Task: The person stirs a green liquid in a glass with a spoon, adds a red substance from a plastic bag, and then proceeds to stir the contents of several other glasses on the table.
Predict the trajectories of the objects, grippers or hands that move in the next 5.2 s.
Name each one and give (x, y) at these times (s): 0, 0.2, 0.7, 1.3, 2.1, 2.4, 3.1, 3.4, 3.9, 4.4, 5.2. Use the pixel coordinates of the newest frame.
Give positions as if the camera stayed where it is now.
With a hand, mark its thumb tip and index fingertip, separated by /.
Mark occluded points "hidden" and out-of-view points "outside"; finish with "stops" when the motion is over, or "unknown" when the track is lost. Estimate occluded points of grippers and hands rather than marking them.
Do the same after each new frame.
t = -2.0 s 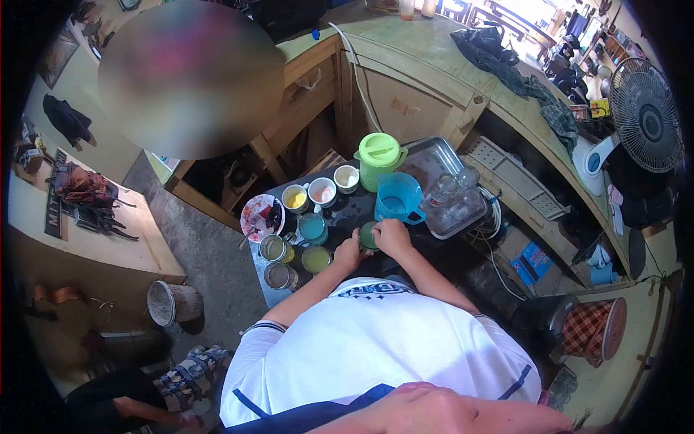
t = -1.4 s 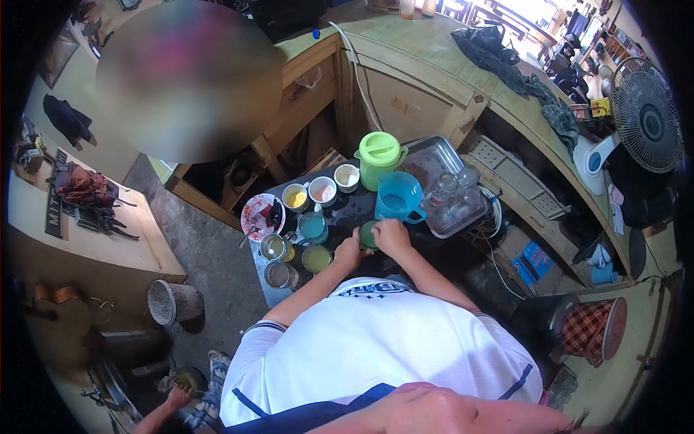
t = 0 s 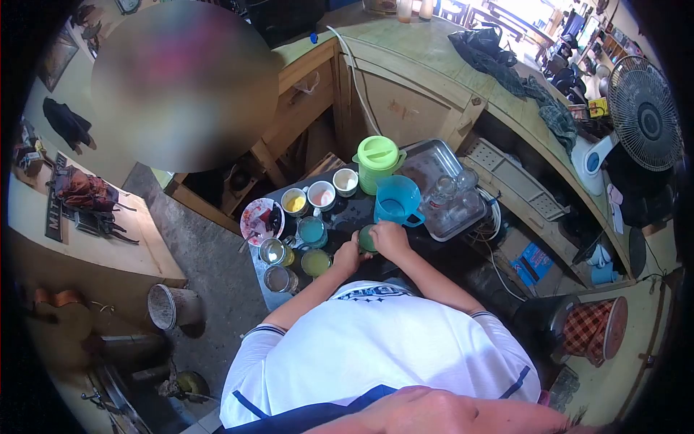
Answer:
metal spoon: (370, 233) (369, 233) (373, 236) (386, 235) (393, 236) stops
left hand: (370, 256)/(356, 231) (370, 256)/(357, 231) (370, 258)/(356, 231) (388, 260)/(377, 232) (376, 255)/(367, 247) (373, 254)/(368, 240) (374, 253)/(365, 236) (374, 253)/(366, 236) (372, 255)/(368, 248) (378, 258)/(371, 251) (378, 257)/(371, 253)
right hand: (370, 230)/(372, 229) (369, 231)/(371, 231) (374, 238)/(376, 237) (388, 236)/(391, 237) (394, 238)/(396, 238) (397, 236)/(397, 236) (398, 236)/(398, 236) (398, 237)/(399, 237) (397, 234)/(400, 235) stops

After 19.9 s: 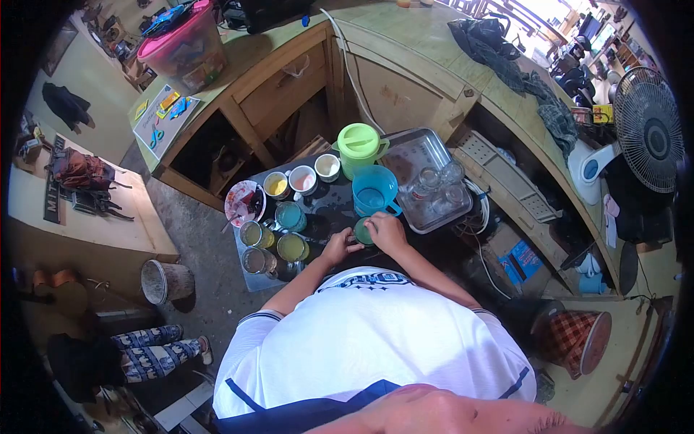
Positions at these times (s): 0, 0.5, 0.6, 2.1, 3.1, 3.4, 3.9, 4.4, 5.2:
metal spoon: (367, 225) (371, 229) (369, 229) (373, 225) (351, 218) (351, 213) (349, 212) (350, 213) (350, 220)
small dark bottle of red substance: (255, 201) (255, 201) (255, 201) (258, 198) (312, 211) (331, 211) (333, 214) (333, 213) (329, 199)
left hand: (361, 247)/(355, 235) (363, 245)/(353, 238) (363, 245)/(353, 239) (259, 203)/(253, 200) (310, 221)/(316, 210) (332, 225)/(328, 213) (335, 222)/(334, 213) (335, 220)/(333, 213) (319, 204)/(322, 197)
right hand: (368, 224)/(368, 224) (371, 226)/(373, 225) (372, 229)/(373, 229) (376, 254)/(372, 245) (360, 233)/(352, 243) (361, 233)/(355, 245) stops

